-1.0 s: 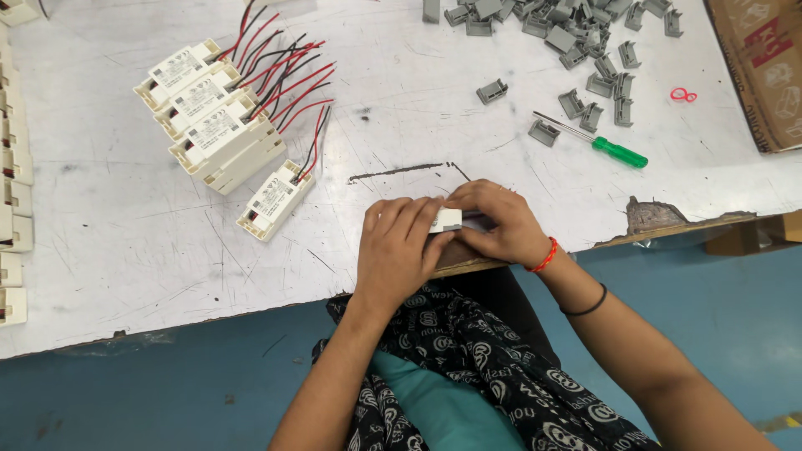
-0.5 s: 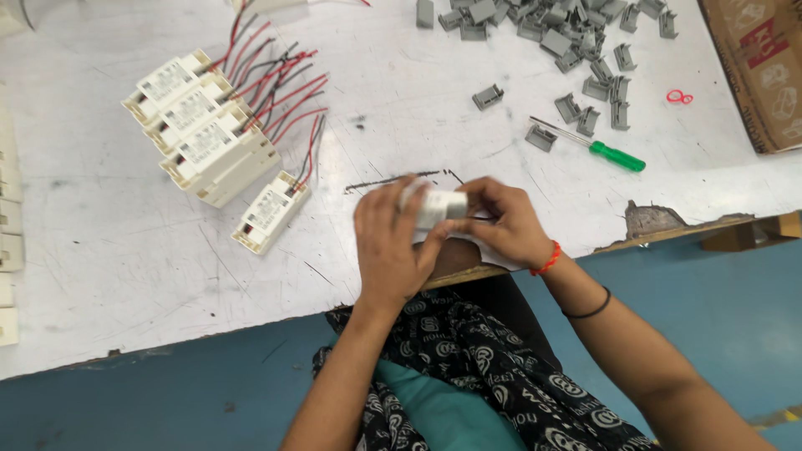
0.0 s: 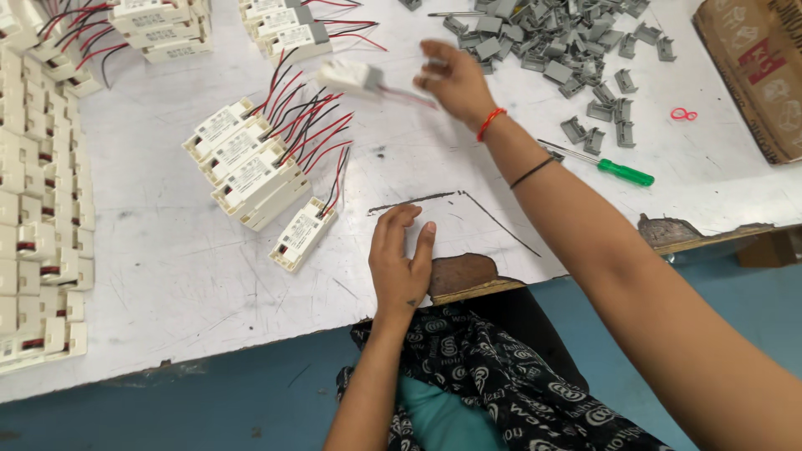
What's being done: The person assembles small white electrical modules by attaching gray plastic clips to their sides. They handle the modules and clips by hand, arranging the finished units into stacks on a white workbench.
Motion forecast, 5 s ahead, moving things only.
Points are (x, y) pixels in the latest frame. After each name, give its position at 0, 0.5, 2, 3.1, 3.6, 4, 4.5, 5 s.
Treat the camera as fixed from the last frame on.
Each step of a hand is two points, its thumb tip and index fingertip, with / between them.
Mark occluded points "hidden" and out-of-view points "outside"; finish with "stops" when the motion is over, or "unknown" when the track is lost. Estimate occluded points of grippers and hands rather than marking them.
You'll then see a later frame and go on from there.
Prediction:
white module with gray clip and wires: (350, 78) (324, 69) (324, 69) (324, 69) (324, 69) (324, 69) (324, 69) hidden
white module with red and black wires: (303, 233) (320, 225) (419, 213) (420, 224) (415, 227) (418, 240) stops
gray plastic clip: hidden hidden (480, 210) (485, 227) (465, 258) (446, 231) stops
left hand: (431, 224)/(419, 210) (345, 235)/(322, 226) (456, 202)/(445, 202) (460, 213)/(444, 197) (442, 245)/(419, 209) (445, 257)/(432, 219) stops
right hand: (420, 82)/(421, 47) (476, 197)/(468, 187) (478, 225)/(479, 211) (500, 210)/(501, 204) (465, 274)/(467, 250) (461, 252)/(453, 231) (459, 252)/(452, 236) (466, 221)/(454, 199)

